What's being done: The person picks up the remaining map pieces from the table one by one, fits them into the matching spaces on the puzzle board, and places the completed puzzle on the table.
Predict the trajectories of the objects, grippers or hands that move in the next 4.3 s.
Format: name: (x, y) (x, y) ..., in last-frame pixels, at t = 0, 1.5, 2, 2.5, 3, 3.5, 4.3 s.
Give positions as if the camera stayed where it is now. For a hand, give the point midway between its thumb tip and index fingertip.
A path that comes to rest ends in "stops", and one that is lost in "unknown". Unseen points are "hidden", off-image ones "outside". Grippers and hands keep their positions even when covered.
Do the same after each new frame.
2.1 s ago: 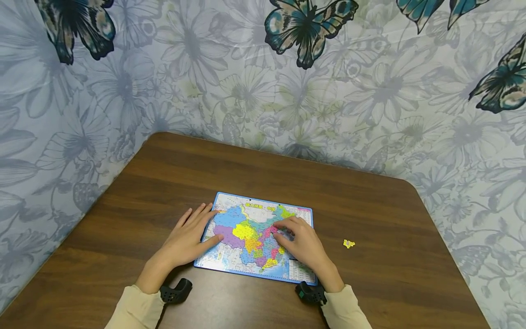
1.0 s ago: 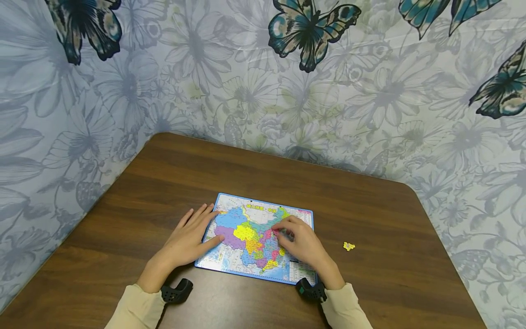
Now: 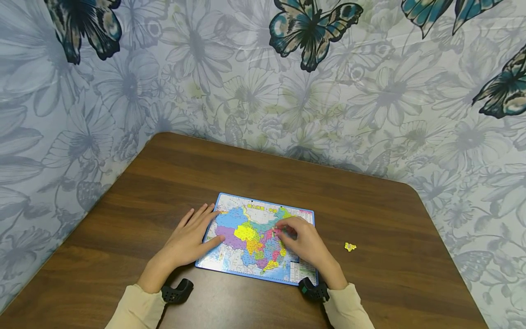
right hand: (275, 234) (274, 232) (272, 230) (283, 227) (284, 232) stops

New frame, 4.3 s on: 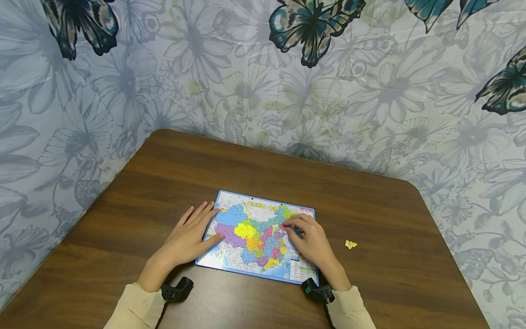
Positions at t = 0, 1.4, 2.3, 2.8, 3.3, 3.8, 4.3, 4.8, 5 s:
yellow map puzzle piece: (350, 244) hidden (343, 241) (338, 239) (334, 235) (329, 236) (330, 235) (322, 230) (313, 228)
right hand: (284, 230) (336, 236) (340, 242) (336, 240) (332, 236) (330, 234) (329, 238) (322, 233) (312, 232)

